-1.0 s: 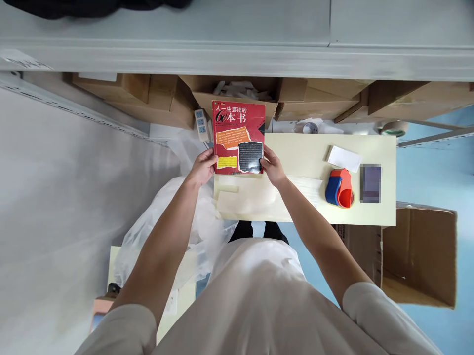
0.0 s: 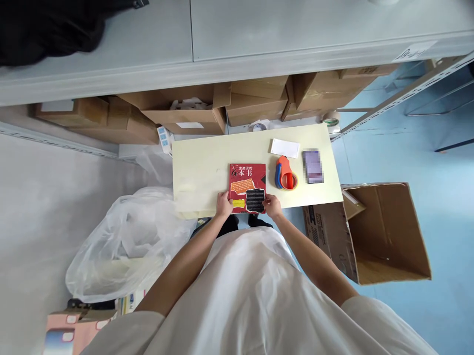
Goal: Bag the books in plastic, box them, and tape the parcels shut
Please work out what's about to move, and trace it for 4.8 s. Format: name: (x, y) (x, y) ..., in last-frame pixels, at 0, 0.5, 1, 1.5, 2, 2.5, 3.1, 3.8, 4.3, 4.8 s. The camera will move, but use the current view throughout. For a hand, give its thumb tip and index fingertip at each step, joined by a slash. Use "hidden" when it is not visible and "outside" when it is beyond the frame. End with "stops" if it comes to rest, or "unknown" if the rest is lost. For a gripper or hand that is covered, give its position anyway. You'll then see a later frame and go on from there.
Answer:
translucent plastic bag: (215, 197) (217, 199) (220, 196) (241, 179) (229, 187) (229, 187) (220, 180) (192, 194) (195, 193) (190, 166)
red book: (247, 187) (247, 188) (246, 187) (245, 178) (230, 186) (230, 186) (222, 182) (192, 189) (195, 189) (189, 162)
left hand: (233, 201)/(234, 191) (237, 204)/(237, 190) (239, 205)/(238, 190) (249, 194)/(247, 183) (214, 198)/(215, 193) (221, 200)/(215, 192) (221, 198)/(217, 189) (181, 191)/(190, 194) (192, 208)/(186, 203) (187, 179)/(183, 176)
right hand: (264, 202)/(262, 195) (258, 197)/(267, 186) (257, 197)/(261, 191) (245, 203)/(248, 188) (221, 203)/(220, 194) (237, 198)/(243, 186) (222, 194)/(228, 184) (200, 202)/(208, 190) (209, 211)/(215, 203) (204, 184)/(210, 176)

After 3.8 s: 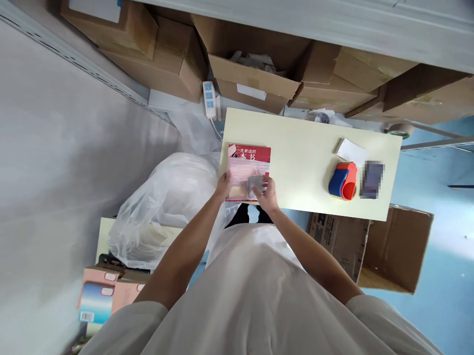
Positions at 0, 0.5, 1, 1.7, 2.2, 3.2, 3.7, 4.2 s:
translucent plastic bag: (247, 177) (245, 175) (247, 144) (248, 141) stops
red book: (247, 173) (246, 171) (247, 139) (249, 131) stops
left hand: (230, 169)/(235, 174) (236, 190)/(225, 182) (236, 157)/(228, 151) (244, 195)/(239, 184) (267, 236)/(259, 223) outside outside outside
right hand: (252, 188)/(260, 176) (256, 198)/(259, 191) (256, 168)/(260, 160) (271, 196)/(275, 186) (298, 213)/(295, 206) (217, 316)/(214, 310) outside outside

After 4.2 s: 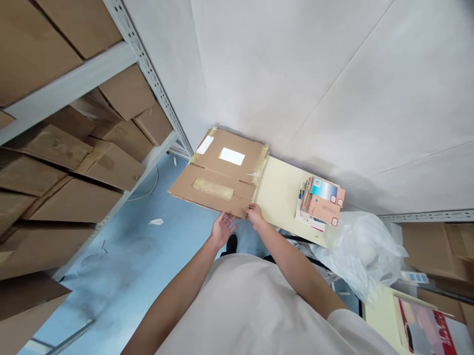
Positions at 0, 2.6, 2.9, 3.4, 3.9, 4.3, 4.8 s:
cardboard box with white labels: (218, 172) outside outside outside outside outside outside
left hand: (225, 211)/(231, 214) outside outside outside outside outside outside
right hand: (243, 208)/(247, 204) outside outside outside outside outside outside

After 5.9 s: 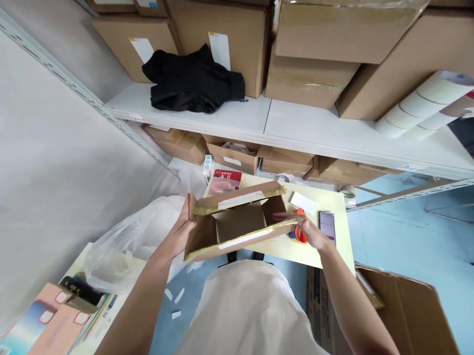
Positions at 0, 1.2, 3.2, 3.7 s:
cardboard box with white labels: (241, 219) (250, 226) (250, 223) (245, 233)
left hand: (197, 220)/(187, 193) (227, 225)/(224, 202) unknown
right hand: (304, 221)/(277, 223) (277, 234)/(276, 195) (288, 221)/(285, 216) (289, 232)/(286, 224)

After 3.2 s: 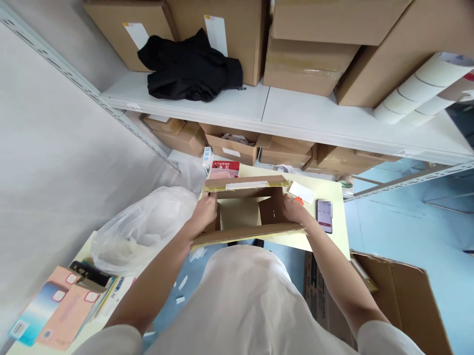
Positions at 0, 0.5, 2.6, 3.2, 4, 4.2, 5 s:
cardboard box with white labels: (248, 210) (244, 219) (240, 201) (234, 204) (247, 204) (251, 198) (247, 201)
right hand: (285, 207)/(282, 202) (286, 218)/(283, 210) (278, 205)/(281, 193) (262, 197)/(265, 180) (281, 211)/(282, 199) (284, 203)/(284, 191) (280, 206)/(281, 195)

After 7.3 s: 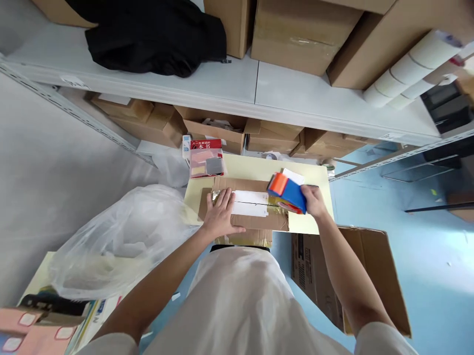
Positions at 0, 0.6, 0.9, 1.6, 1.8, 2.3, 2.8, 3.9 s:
cardboard box with white labels: (248, 206) (243, 210) (243, 210) (243, 210) (244, 207) (245, 208) (264, 201) (263, 198)
orange and blue tape dispenser: (287, 192) (270, 203) (266, 204) (285, 204) (286, 203) (287, 202) (312, 202) hidden
left hand: (244, 226)/(236, 194) (247, 193)/(250, 194) (244, 195)/(243, 203) (208, 197)/(209, 200) (211, 199)/(210, 195) (224, 225)/(242, 184) (230, 223)/(245, 183) (286, 230)/(289, 198)
right hand: (304, 186)/(309, 200) (278, 192)/(290, 204) (274, 197)/(287, 206) (289, 197)/(300, 207) (291, 197)/(301, 207) (292, 196)/(305, 206) (314, 198)/(324, 207) unknown

